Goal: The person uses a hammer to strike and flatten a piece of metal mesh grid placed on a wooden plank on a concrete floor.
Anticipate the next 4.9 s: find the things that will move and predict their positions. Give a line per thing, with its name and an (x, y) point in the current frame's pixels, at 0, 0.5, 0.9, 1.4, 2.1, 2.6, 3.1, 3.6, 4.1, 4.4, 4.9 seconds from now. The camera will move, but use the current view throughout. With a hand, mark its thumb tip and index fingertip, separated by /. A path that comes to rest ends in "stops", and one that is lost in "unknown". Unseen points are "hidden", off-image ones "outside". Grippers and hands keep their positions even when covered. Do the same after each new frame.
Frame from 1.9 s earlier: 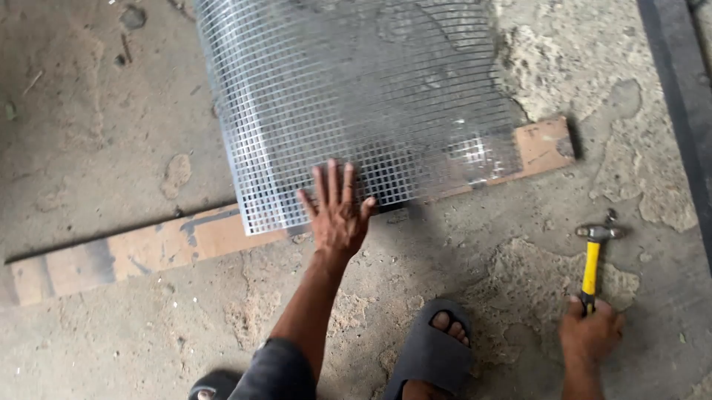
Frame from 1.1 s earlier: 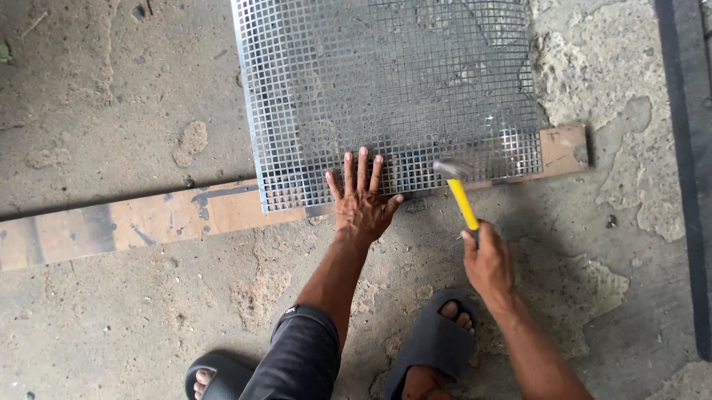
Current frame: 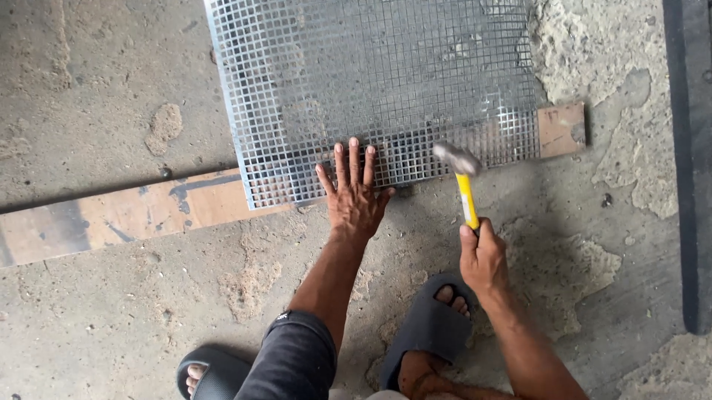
yellow-handled hammer: (468, 203) (450, 192) (401, 197) (360, 202) (327, 223) (335, 238) (361, 219) (411, 210) (448, 217) (469, 251) (442, 215)
metal mesh sheet: (378, 83) (376, 72) (375, 81) (378, 76) (377, 82) (380, 80) (383, 86) (386, 77) (384, 66) (379, 53) (388, 54)
left hand: (395, 190)/(370, 148) (336, 174)/(334, 132) (291, 169)/(280, 131) (302, 153)/(259, 81) (301, 154)/(246, 76) (335, 165)/(314, 88) (334, 166)/(318, 82) (329, 165)/(319, 90) (366, 202)/(359, 139) (361, 198)/(359, 141) (329, 204)/(376, 151)
right hand: (466, 229)/(468, 229) (452, 218)/(462, 223) (406, 228)/(410, 227) (374, 232)/(388, 235) (340, 243)/(353, 236) (351, 252)/(360, 245) (374, 242)/(385, 243) (416, 235)/(430, 228) (452, 241)/(456, 243) (483, 274)/(478, 283) (452, 236)/(454, 234)

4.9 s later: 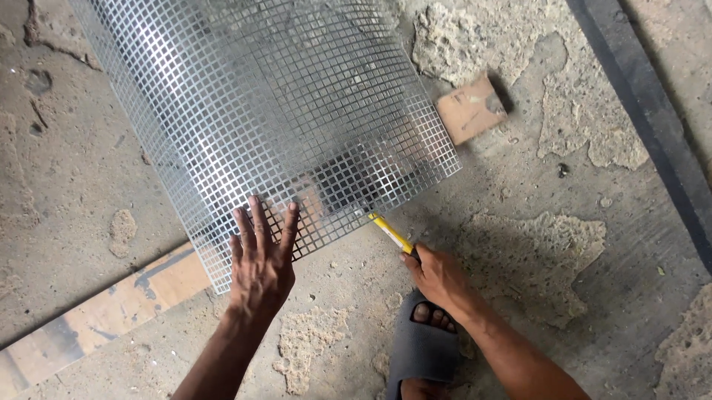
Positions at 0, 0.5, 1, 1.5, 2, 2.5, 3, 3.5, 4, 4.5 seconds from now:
yellow-handled hammer: (395, 237) (471, 249) (482, 137) (458, 141) (417, 162) (379, 194) (332, 216) (298, 232) (253, 235) (271, 227)
metal mesh sheet: (273, 117) (278, 120) (274, 125) (277, 129) (300, 136) (296, 140) (298, 138) (296, 140) (296, 138) (290, 137)
left hand: (265, 265)/(292, 205) (337, 254)/(312, 201) (346, 257)/(313, 206) (338, 259)/(320, 213) (359, 269)/(323, 221) (361, 270)/(325, 224) (361, 271)/(326, 226) (358, 273)/(328, 228) (359, 274)/(332, 233) (354, 276)/(326, 233)
right hand: (408, 256)/(415, 251) (488, 282)/(492, 288) (480, 172)/(483, 181) (466, 176)/(474, 191) (426, 196)/(441, 205) (390, 220)/(407, 223) (347, 239)/(363, 234) (309, 248)/(321, 238) (279, 253)/(300, 242) (299, 243)/(314, 230)

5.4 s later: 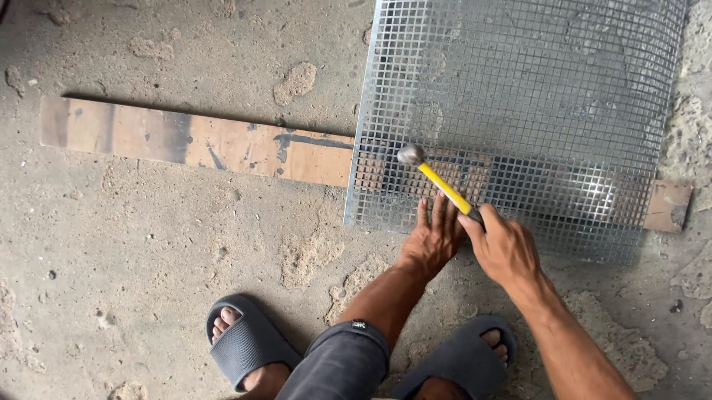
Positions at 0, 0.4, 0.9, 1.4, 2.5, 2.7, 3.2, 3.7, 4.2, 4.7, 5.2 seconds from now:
yellow-handled hammer: (447, 190) (490, 209) (515, 214) (537, 219) (578, 230) (578, 231) (568, 219) (544, 211) (591, 217) (618, 221) (643, 232)
metal mesh sheet: (514, 122) (510, 125) (509, 130) (509, 122) (514, 112) (499, 103) (496, 107) (498, 111) (492, 107) (491, 98) (491, 93)
left hand: (444, 243)/(457, 214) (443, 242)/(461, 210) (438, 251)/(462, 214) (438, 253)/(460, 219) (470, 255)/(513, 228) (465, 249)/(500, 215) stops
right hand: (468, 220)/(475, 227) (494, 235)/(501, 237) (522, 247)/(532, 262) (536, 252)/(541, 271) (567, 256)/(569, 268) (567, 269)/(567, 279) (557, 264)/(556, 278) (533, 251)/(536, 269) (571, 253)/(568, 271) (601, 254)/(598, 269) (619, 258)/(611, 276)

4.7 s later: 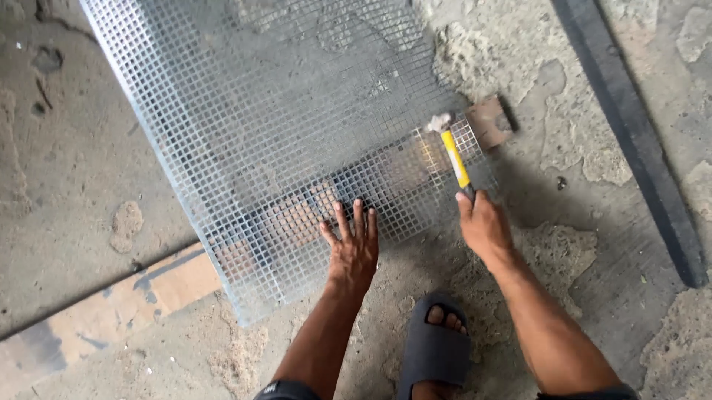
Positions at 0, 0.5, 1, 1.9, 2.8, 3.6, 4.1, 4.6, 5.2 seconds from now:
yellow-handled hammer: (457, 161) (480, 157) (489, 149) (510, 162) (428, 210) (432, 212) (366, 218) (353, 218) (430, 194)
metal mesh sheet: (291, 133) (288, 131) (287, 134) (291, 137) (304, 142) (334, 153) (327, 152) (328, 148) (319, 152)
left hand: (360, 258)/(371, 214) (361, 259)/(372, 216) (358, 257)/(370, 214) (360, 254)/(372, 211) (366, 249)/(373, 212) (347, 274)/(346, 236) stops
right hand: (461, 196)/(472, 206) (477, 190)/(486, 205) (488, 183)/(495, 198) (512, 196)/(506, 211) (438, 242)/(453, 247) (446, 251)/(449, 257) (391, 247)/(412, 255) (375, 243)/(399, 247) (438, 226)/(446, 246)

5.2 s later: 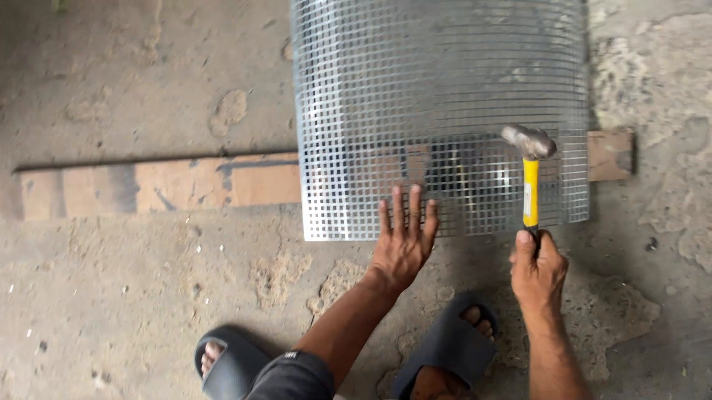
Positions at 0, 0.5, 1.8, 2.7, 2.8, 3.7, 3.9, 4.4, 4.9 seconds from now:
yellow-handled hammer: (531, 196) (637, 220) (646, 224) (443, 217) (405, 219) (378, 234) (366, 215) (375, 202) (392, 210)
metal mesh sheet: (443, 111) (442, 102) (461, 110) (439, 118) (442, 117) (438, 118) stops
long wooden plank: (317, 178) (317, 178) (334, 194) (305, 214) stops
left hand: (420, 240)/(433, 205) (406, 236)/(435, 201) (275, 228)/(277, 173) (423, 272)/(408, 215) stops
right hand: (527, 230)/(523, 252) (596, 236)/(557, 231) (549, 226)/(569, 239) (465, 259)/(471, 263) (431, 250)/(445, 249) (405, 246)/(418, 238) (400, 232)/(417, 231) (406, 229)/(423, 226) (419, 232)/(435, 235)

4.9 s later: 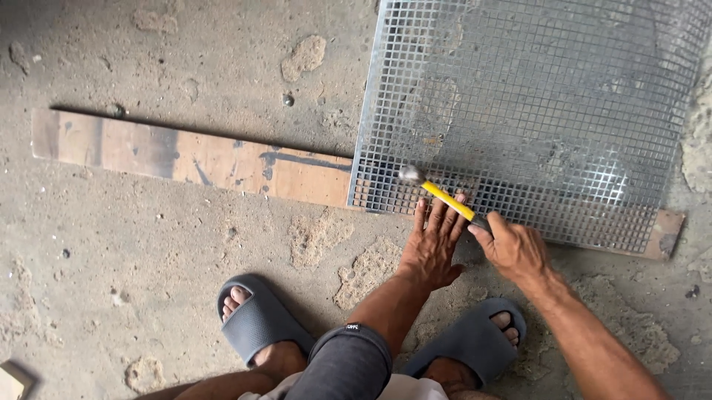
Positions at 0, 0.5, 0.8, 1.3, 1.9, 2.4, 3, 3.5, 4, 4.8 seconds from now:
yellow-handled hammer: (449, 201) (420, 186) (456, 201) (449, 207) (450, 225) (470, 230) (460, 246) (479, 233) (504, 264) (569, 271)
metal mesh sheet: (526, 117) (528, 115) (523, 118) (529, 119) (528, 115) (529, 123) (531, 127) (529, 118) (522, 129) (520, 88)
left hand: (464, 268)/(465, 213) (463, 269)/(461, 220) (463, 270)/(466, 213) (417, 263)/(422, 247) (377, 201)/(446, 160) (380, 203)/(446, 158) (403, 214)/(464, 160) (409, 214)/(473, 172) stops
right hand: (476, 230)/(488, 236) (447, 213)/(461, 205) (484, 233)/(499, 234) (476, 235)/(492, 234) (468, 260)/(478, 255) (479, 265)/(488, 268) (474, 277)/(491, 263) (497, 271)/(509, 266) (517, 297)/(530, 292) (575, 309)/(569, 317)

